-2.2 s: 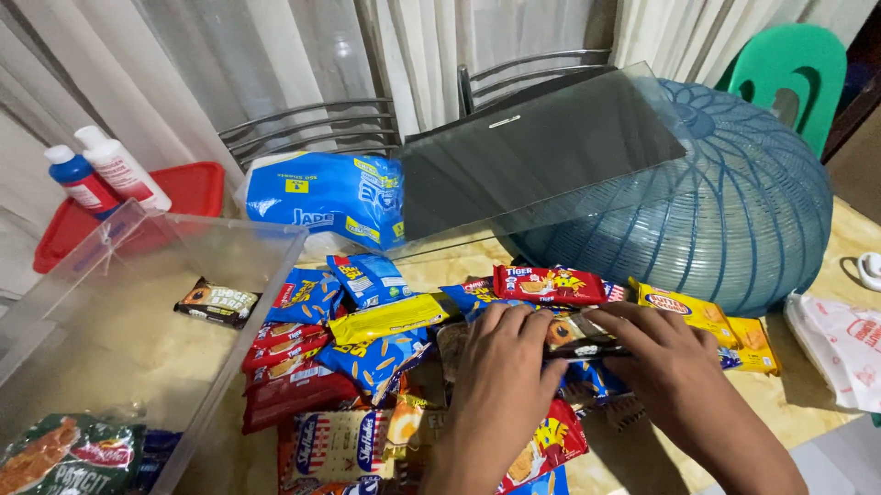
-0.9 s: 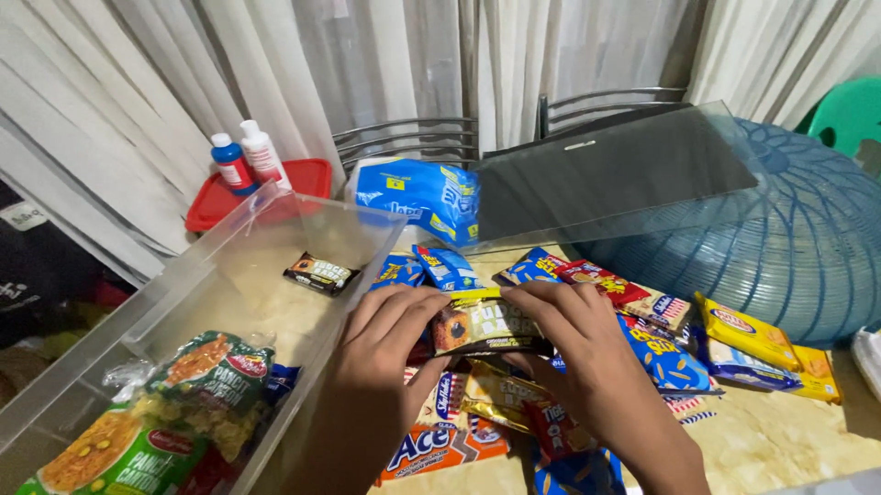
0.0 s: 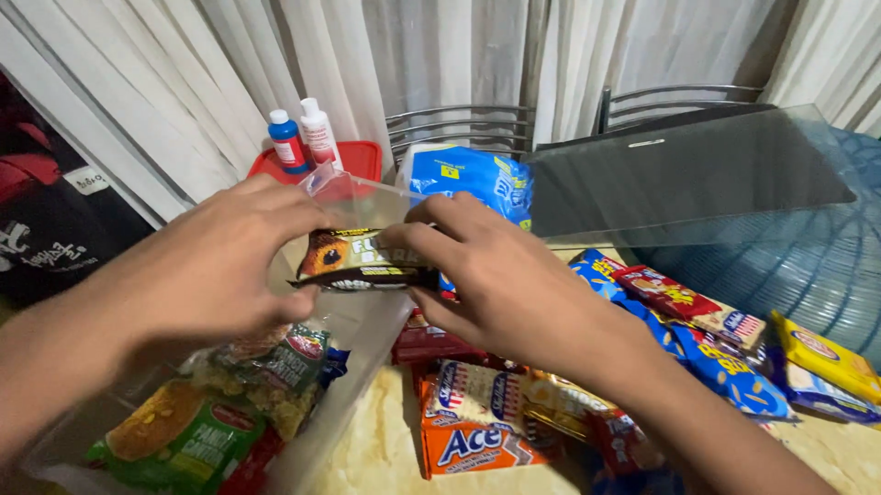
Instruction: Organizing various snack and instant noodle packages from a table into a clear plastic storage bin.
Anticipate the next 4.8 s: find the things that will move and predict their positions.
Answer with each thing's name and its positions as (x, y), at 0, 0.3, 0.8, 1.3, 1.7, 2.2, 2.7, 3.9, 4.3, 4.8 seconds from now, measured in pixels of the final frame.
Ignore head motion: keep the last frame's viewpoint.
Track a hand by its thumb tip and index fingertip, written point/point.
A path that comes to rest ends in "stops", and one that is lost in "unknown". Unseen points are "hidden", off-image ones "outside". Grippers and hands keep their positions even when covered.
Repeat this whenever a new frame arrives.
dark brown Fudgee Barr packet: (363, 258) (331, 251) (349, 266) (350, 272) (356, 280) stops
yellow Fudgee Barr packet: (564, 404) (564, 404) (564, 404) (564, 404) (564, 404) (564, 404) (564, 404) (582, 405) (584, 392) (561, 348)
left hand: (312, 310)/(345, 220) (299, 280)/(320, 234) (329, 255)/(330, 253) (331, 270)/(337, 263) (338, 258)/(343, 247) (349, 253)/(343, 181) (446, 397)/(426, 306) (574, 440)/(583, 366) (561, 423)/(573, 359) (531, 385)/(528, 305)
right hand: (413, 300)/(389, 241) (372, 292)/(356, 237) (369, 299)/(366, 273) (364, 312)/(363, 286) (366, 297)/(348, 268) (402, 226)/(383, 166) (586, 353)/(596, 247) (598, 450)/(610, 388) (597, 433)/(606, 370) (588, 392)/(597, 325)

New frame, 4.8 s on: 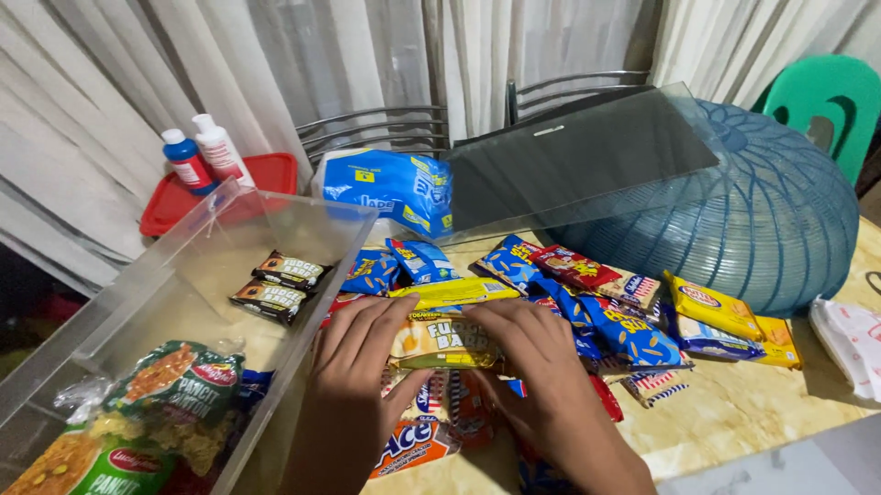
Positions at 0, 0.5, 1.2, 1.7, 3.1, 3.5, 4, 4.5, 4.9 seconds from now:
yellow Fudgee Barr packet: (443, 338) (383, 352) (200, 285) (266, 259) (290, 265) stops
left hand: (425, 378)/(408, 301) (360, 401)/(324, 308) (175, 322)/(187, 249) (231, 266)/(255, 241) (208, 246)/(208, 186) (188, 320)/(167, 234) (416, 371)/(410, 321) (527, 381)/(527, 350) (523, 376)/(522, 347)
right hand: (472, 377)/(468, 312) (419, 393)/(406, 298) (242, 314)/(217, 260) (294, 281)/(281, 246) (300, 200)/(277, 156) (402, 269)/(377, 179) (651, 366)/(665, 296) (666, 408)/(675, 368) (646, 399)/(650, 360)

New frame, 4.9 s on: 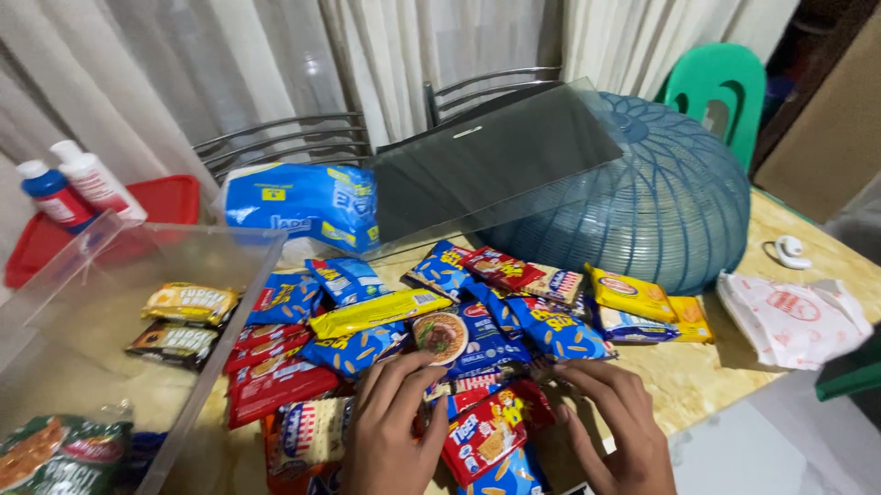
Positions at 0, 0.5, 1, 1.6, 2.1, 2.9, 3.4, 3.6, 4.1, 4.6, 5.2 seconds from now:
dark blue Lucky Me beef noodle pack: (467, 340) (464, 342) (461, 344) (458, 314) (517, 290) (513, 308) stops
small blue Tiger biscuit packet: (347, 281) (347, 281) (347, 281) (347, 281) (347, 281) (347, 281) (328, 285) (327, 285) (329, 264) (439, 260) (445, 288)
left hand: (441, 402)/(437, 372) (439, 389)/(418, 342) (433, 389)/(421, 354) (426, 350)/(418, 332) (482, 321)/(479, 306) (371, 295)/(361, 274) (322, 305)/(303, 284) (321, 308)/(309, 290) (328, 299)/(314, 268) (430, 301)/(423, 271) (411, 315)/(399, 285)
right hand: (564, 409)/(563, 369) (501, 386)/(490, 335) (491, 375)/(477, 351) (496, 331)/(479, 313) (555, 319)/(543, 306) (460, 301)/(452, 271) (345, 298)/(345, 271) (349, 308)/(350, 275) (350, 294)/(346, 263) (457, 289)/(453, 257) (448, 292)/(439, 260)

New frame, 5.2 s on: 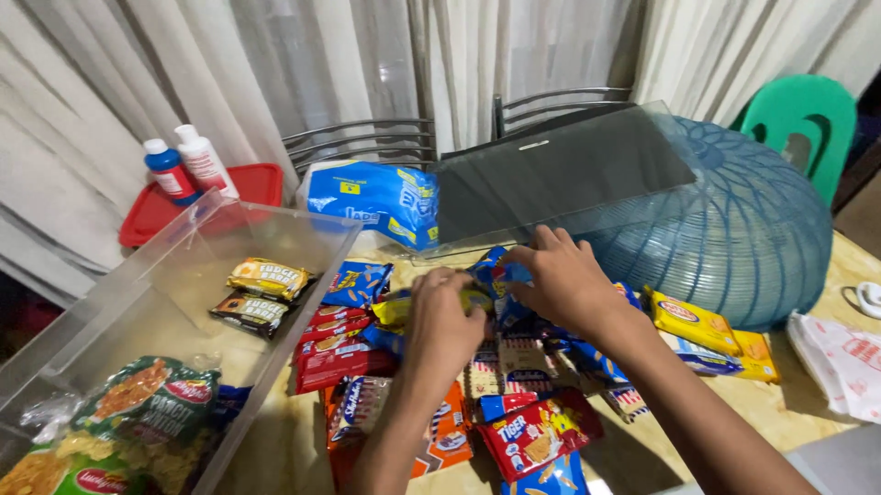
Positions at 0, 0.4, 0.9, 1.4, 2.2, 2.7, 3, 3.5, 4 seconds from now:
blue Bread Stix packet: (358, 283) (358, 283) (348, 288) (378, 254) (487, 265) stops
dark brown Fudgee Barr packet: hidden hidden hidden (352, 279) (352, 279) (352, 279) (357, 278) (357, 270) (388, 262)
left hand: (476, 309)/(466, 280) (397, 301)/(353, 274) (355, 313)/(343, 300) (409, 296)/(393, 275) (511, 309)/(499, 300) (407, 291)/(384, 267) (360, 301)/(341, 287) (337, 295)/(335, 284) (384, 288)/(357, 243)
right hand: (513, 291)/(506, 260) (403, 275)/(393, 248) (360, 283)/(360, 266) (411, 260)/(406, 239) (513, 273)/(511, 252) (426, 278)/(418, 258) (382, 283)/(368, 258) (380, 288)/(364, 259) (419, 276)/(401, 243)

